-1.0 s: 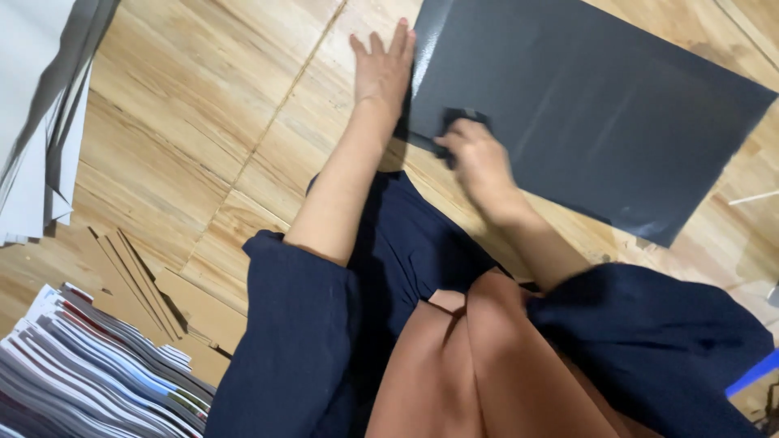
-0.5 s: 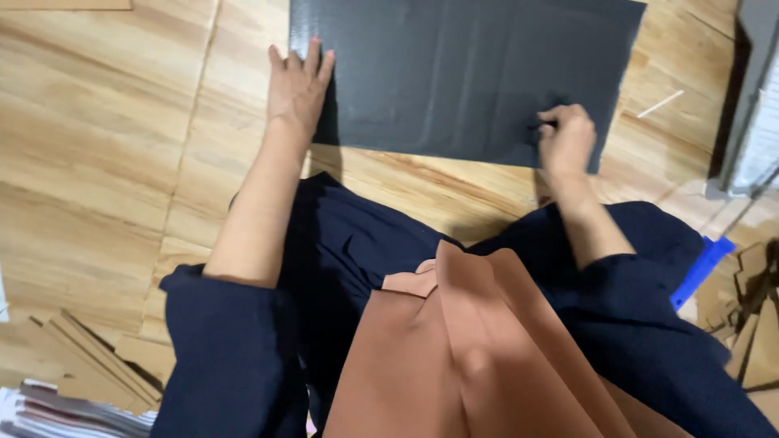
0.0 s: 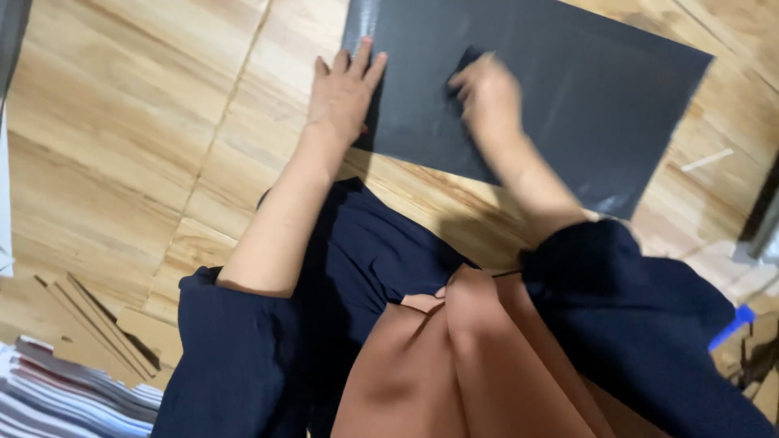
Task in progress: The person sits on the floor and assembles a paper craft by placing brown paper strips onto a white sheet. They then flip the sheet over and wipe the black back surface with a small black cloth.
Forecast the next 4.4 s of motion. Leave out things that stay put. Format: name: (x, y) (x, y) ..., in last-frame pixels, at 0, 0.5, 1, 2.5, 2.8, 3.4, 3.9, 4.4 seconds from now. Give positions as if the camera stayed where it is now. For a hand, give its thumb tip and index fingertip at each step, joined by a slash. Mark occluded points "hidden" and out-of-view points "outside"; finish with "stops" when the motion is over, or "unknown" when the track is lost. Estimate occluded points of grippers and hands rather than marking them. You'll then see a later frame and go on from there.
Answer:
small black cloth: (466, 73) (451, 65) (468, 20) (562, 167) (576, 163) (599, 90) (529, 28) (670, 74)
left hand: (365, 133)/(384, 53) (363, 134)/(383, 50) (337, 131)/(344, 43) (344, 132)/(347, 38) (403, 141)/(420, 69) (459, 107)/(460, 58) stops
right hand: (468, 96)/(454, 83) (454, 83)/(443, 80) (482, 15)/(469, 4) (563, 177)/(551, 164) (581, 171)/(576, 155) (604, 99)/(599, 81) (537, 38)/(535, 20) (679, 80)/(681, 64)

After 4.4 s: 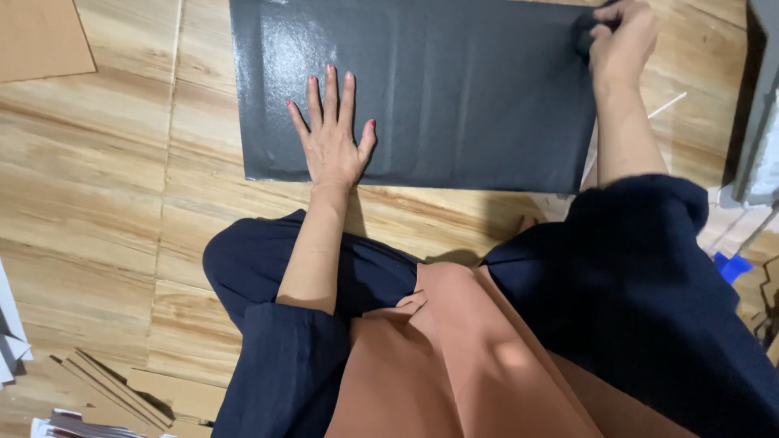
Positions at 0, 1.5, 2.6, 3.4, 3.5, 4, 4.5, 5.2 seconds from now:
small black cloth: (592, 29) (502, 163) (329, 33) (279, 25) (318, 28) (670, 136) (693, 173) (693, 173)
left hand: (370, 121)/(349, 74) (313, 163)/(273, 95) (252, 180)/(229, 99) (252, 182)/(225, 97) (254, 181)/(228, 97) (258, 162)/(250, 119) (281, 182)/(265, 190) (271, 180)/(268, 192)
right hand: (603, 32)/(599, 16) (509, 161)/(498, 152) (362, 22)/(348, 13) (315, 12)/(301, 4) (349, 11)/(336, 5) (653, 146)/(679, 140) (650, 111)/(650, 113) (758, 181)/(725, 190)

